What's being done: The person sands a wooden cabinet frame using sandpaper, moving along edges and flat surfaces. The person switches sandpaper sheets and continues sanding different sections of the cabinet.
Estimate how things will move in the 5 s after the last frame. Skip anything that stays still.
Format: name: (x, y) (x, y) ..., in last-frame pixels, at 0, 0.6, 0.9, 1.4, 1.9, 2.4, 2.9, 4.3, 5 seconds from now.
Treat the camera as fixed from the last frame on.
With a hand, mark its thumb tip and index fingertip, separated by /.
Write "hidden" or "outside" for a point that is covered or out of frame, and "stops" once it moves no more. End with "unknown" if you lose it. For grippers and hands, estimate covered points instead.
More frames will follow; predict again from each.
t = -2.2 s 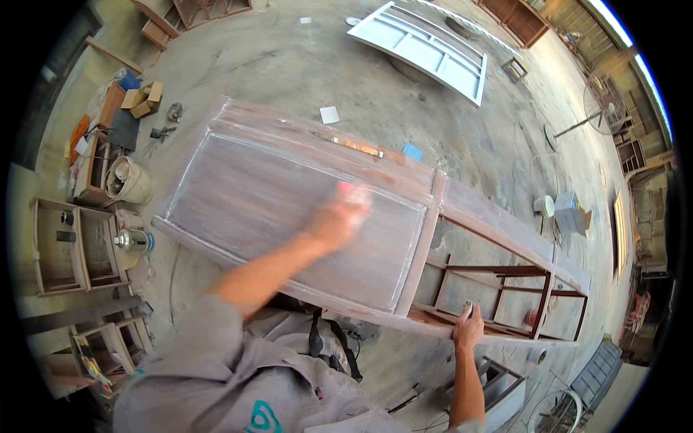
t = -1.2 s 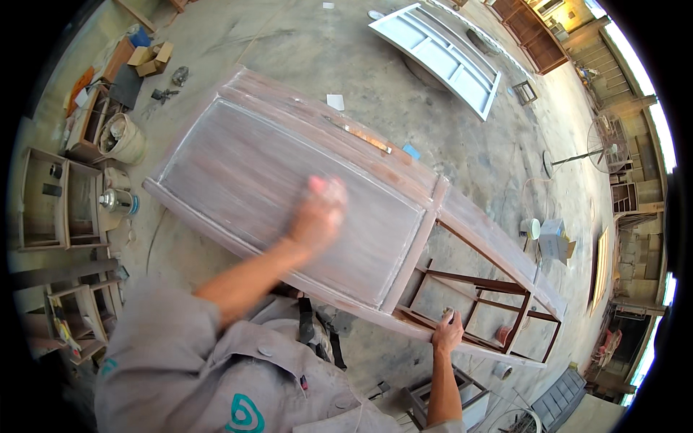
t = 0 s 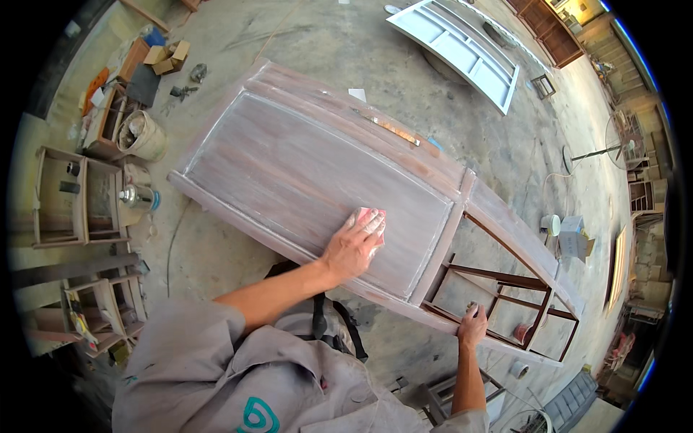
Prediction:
pink sandpaper piece: (370, 221) (260, 165) (292, 186) (258, 184) (341, 236) (299, 222) (214, 183) (227, 162) (227, 149)
left hand: (361, 233)/(373, 218) (295, 195)/(301, 182) (302, 213)/(316, 195) (285, 212)/(296, 196) (321, 249)/(337, 237) (294, 245)/(310, 234) (241, 202)/(248, 186) (246, 171)/(246, 164) (250, 160)/(250, 154)

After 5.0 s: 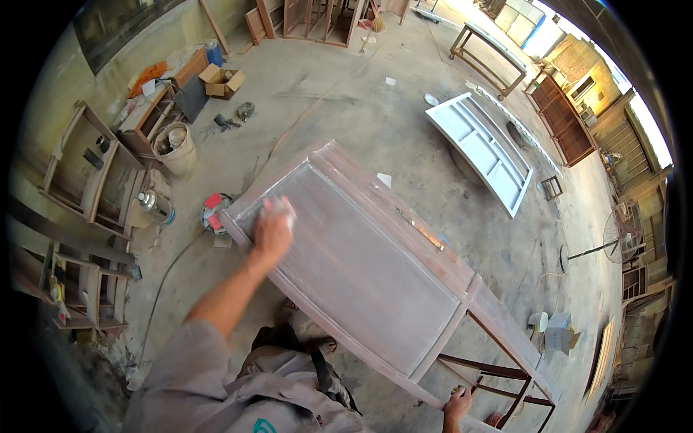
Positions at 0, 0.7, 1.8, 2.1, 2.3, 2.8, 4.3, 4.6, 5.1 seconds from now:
pink sandpaper piece: (277, 209) (297, 206) (294, 187) (314, 201) (320, 210) (328, 204) (359, 199) (393, 230) (445, 279)
left hand: (297, 227)/(296, 221) (308, 221)/(310, 211) (307, 206)/(308, 196) (327, 214)/(326, 208) (324, 213)/(325, 204) (333, 216)/(333, 212) (350, 209)/(360, 200) (380, 239)/(394, 233) (435, 291)/(442, 287)

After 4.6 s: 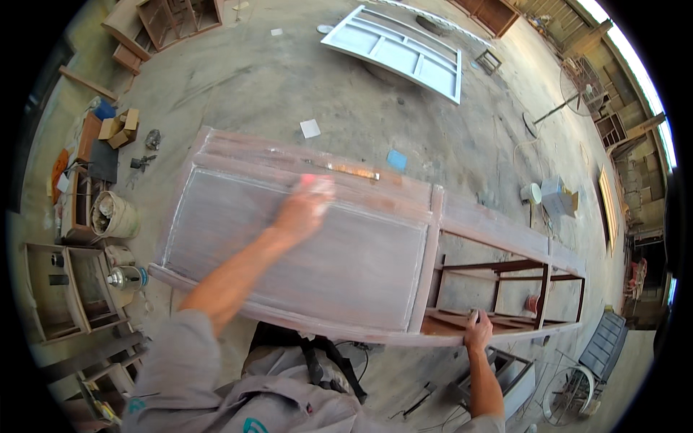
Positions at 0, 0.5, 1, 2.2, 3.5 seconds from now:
pink sandpaper piece: (316, 185) (402, 208) (387, 206) (318, 218) (397, 318)
left hand: (308, 200)/(319, 188) (396, 227)/(403, 217) (401, 228)/(408, 217) (311, 228)/(315, 215) (210, 272)/(215, 257)
right hand: (476, 310)/(476, 311) (471, 313)/(471, 311) (471, 314)/(471, 313) (476, 312)/(477, 312) (375, 318)/(381, 308)

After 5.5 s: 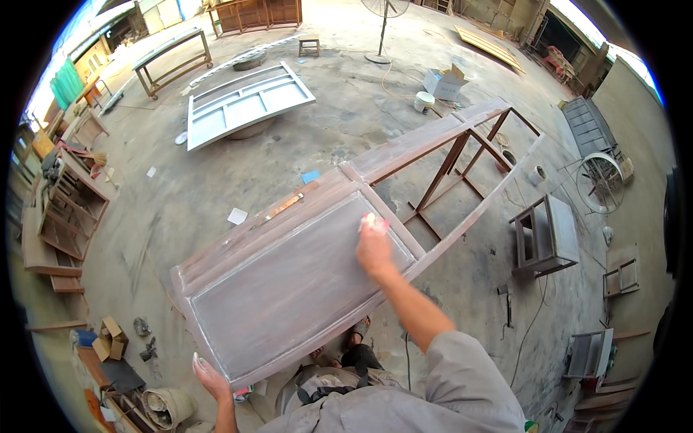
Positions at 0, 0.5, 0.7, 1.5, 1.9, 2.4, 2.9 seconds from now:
pink sandpaper piece: (375, 226) (322, 243) (345, 210) (309, 237) (343, 221) (284, 277) (261, 310)
left hand: (200, 362)/(193, 356) (203, 367)/(198, 361) (204, 364)/(200, 359) (215, 363)/(207, 358) stops
right hand: (350, 254)/(349, 237) (322, 261)/(314, 248) (332, 232)/(328, 220) (309, 257)/(301, 244) (323, 248)/(314, 237) (288, 292)/(281, 278) (266, 328)/(250, 314)

